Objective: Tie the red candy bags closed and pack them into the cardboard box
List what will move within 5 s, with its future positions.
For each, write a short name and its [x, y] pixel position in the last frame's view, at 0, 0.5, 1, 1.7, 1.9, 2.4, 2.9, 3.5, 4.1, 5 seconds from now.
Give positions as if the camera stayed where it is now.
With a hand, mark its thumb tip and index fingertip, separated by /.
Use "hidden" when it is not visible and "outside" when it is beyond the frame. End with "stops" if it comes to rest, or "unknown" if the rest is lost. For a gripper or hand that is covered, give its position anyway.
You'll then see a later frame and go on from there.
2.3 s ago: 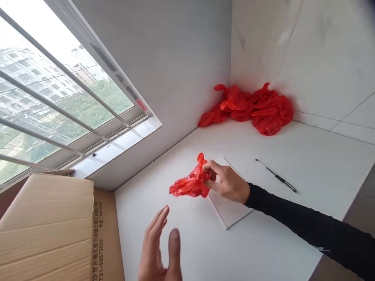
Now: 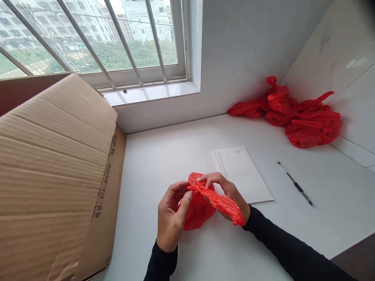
red plastic candy bag: [197, 205] [197, 205] [199, 204] [198, 205] [199, 202] [195, 200] [195, 200] [189, 201] [186, 202] [193, 204]
left hand: [190, 192]/[189, 185] [185, 193]/[185, 186] [198, 197]/[192, 182] [193, 197]/[194, 185] [197, 200]/[196, 184] [181, 194]/[178, 180] [181, 193]/[182, 195] [165, 190]/[164, 190] [150, 196]/[154, 195] [173, 218]/[167, 219]
right hand: [206, 199]/[208, 191] [207, 199]/[207, 194] [211, 192]/[210, 187] [230, 168]/[230, 167] [223, 175]/[215, 169] [217, 178]/[213, 166] [213, 181]/[213, 186] [218, 173]/[219, 178] [232, 170]/[238, 168] [229, 206]/[241, 198]

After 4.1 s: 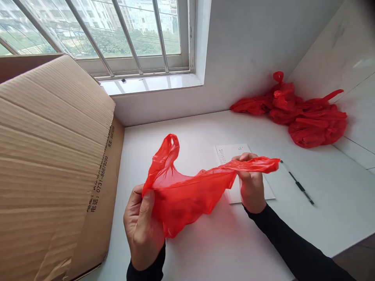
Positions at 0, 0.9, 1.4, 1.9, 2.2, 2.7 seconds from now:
red plastic candy bag: [187, 199] [196, 202] [196, 214] stops
left hand: [149, 192]/[154, 191] [175, 217]/[168, 218] [189, 229]/[178, 209] [183, 247]/[180, 245] [209, 233]/[174, 203] [174, 201]/[171, 205]
right hand: [236, 168]/[242, 166] [234, 205]/[248, 197] [213, 205]/[205, 202] [203, 203]/[212, 212] [206, 197]/[207, 204] [213, 201]/[211, 205]

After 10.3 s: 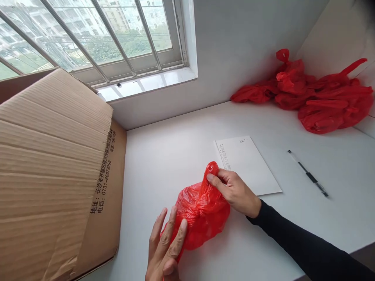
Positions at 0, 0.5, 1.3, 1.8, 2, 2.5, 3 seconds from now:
red plastic candy bag: [199, 212] [201, 217] [191, 212] stops
left hand: [173, 262]/[187, 223] [192, 242]/[188, 210] [194, 221]/[190, 197] stops
right hand: [208, 175]/[211, 188] [203, 195]/[191, 186] [192, 206]/[184, 188] stops

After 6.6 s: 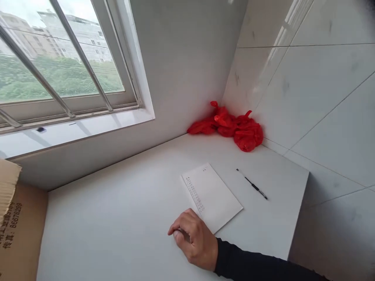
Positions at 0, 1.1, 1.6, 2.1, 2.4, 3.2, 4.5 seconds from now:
red plastic candy bag: [246, 138] [244, 137] [244, 144] [233, 157] [181, 273] outside [173, 275]
right hand: [178, 235]/[170, 239] [240, 146]/[242, 142] [248, 141]/[252, 139] [237, 144]/[235, 142] [189, 226]/[179, 225] [184, 266]/[177, 260] [193, 212]/[193, 213]

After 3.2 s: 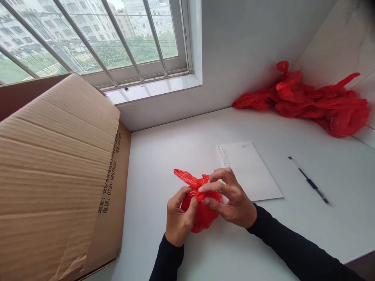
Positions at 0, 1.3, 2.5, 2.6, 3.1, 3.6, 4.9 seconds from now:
red plastic candy bag: [200, 205] [197, 197] [198, 198] [201, 195] [201, 194] [199, 195] [186, 203]
left hand: [198, 196]/[200, 197] [178, 192]/[182, 191] [195, 190]/[190, 184] [192, 189]/[191, 188] [180, 189]/[179, 186] [188, 192]/[185, 192] [159, 192]/[167, 190]
right hand: [206, 198]/[202, 190] [221, 168]/[221, 170] [211, 187]/[205, 183] [209, 186]/[208, 187] [210, 195]/[208, 191] [217, 187]/[211, 182] [209, 192]/[209, 194]

